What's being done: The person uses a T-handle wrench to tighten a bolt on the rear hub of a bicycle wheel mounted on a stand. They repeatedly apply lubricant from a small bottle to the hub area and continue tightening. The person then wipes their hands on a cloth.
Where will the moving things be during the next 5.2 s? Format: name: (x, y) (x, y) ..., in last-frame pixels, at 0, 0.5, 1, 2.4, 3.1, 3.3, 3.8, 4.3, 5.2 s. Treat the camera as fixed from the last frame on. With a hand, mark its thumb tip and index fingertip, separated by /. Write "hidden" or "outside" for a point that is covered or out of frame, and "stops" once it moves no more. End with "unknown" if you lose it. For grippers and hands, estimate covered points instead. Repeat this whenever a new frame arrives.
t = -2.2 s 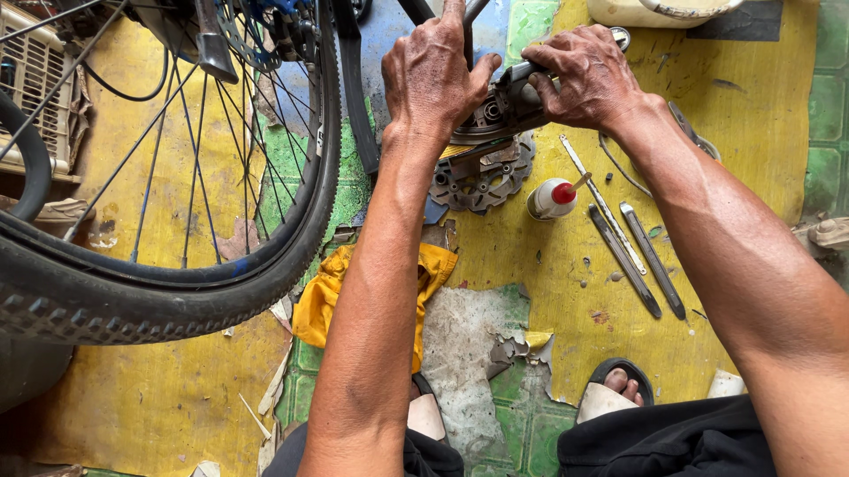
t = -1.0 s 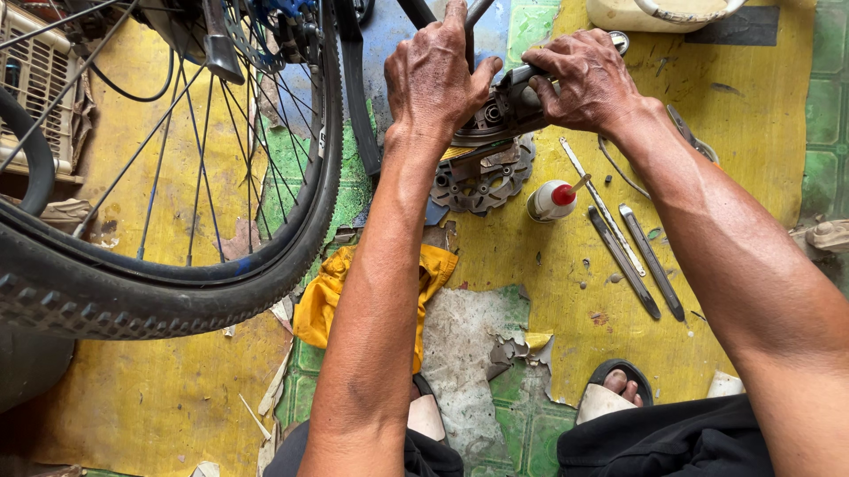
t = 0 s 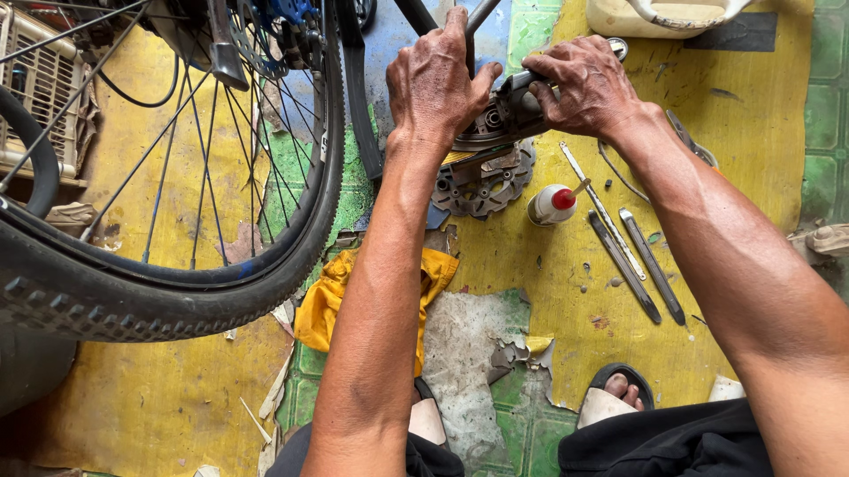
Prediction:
small white squeeze bottle with red cap: (552, 204) (552, 204) (552, 203) (559, 202) (555, 200) (557, 202) (549, 212) (543, 219) (543, 219)
left hand: (497, 66)/(463, 26) (500, 70)/(465, 40) (505, 70)/(471, 39) (509, 66)/(477, 38) (510, 65)/(475, 37) (509, 61)/(475, 37) (507, 37)/(475, 39) (500, 38)/(475, 42) (481, 24)/(468, 39)
right hand: (534, 89)/(527, 63) (597, 181)/(580, 153) (537, 232)/(545, 178) (545, 210)/(549, 196) (541, 209)/(546, 191) (545, 213)/(548, 191) (562, 238)/(548, 197) (609, 99)/(604, 107) (522, 87)/(532, 61)

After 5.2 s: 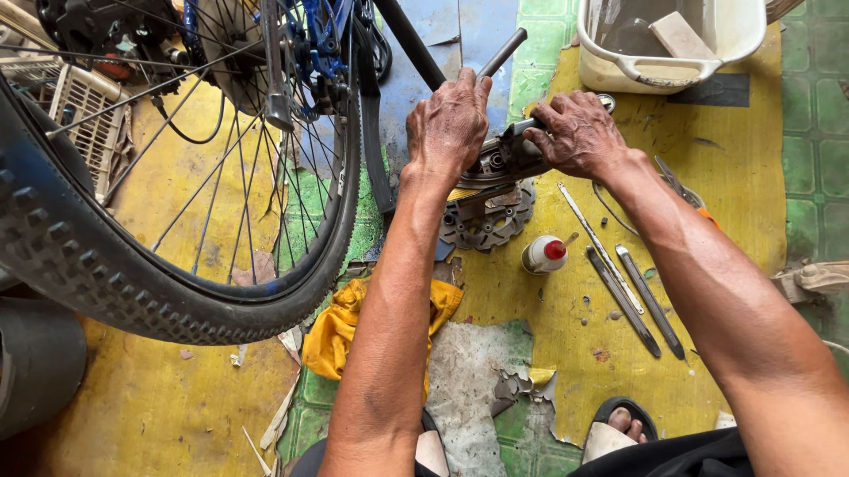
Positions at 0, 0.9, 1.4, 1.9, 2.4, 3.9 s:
left hand: (486, 79)/(474, 91) (485, 79)/(475, 99) (485, 81)/(470, 100) (507, 100)/(468, 99) (511, 108)/(467, 98) (506, 115)/(467, 98)

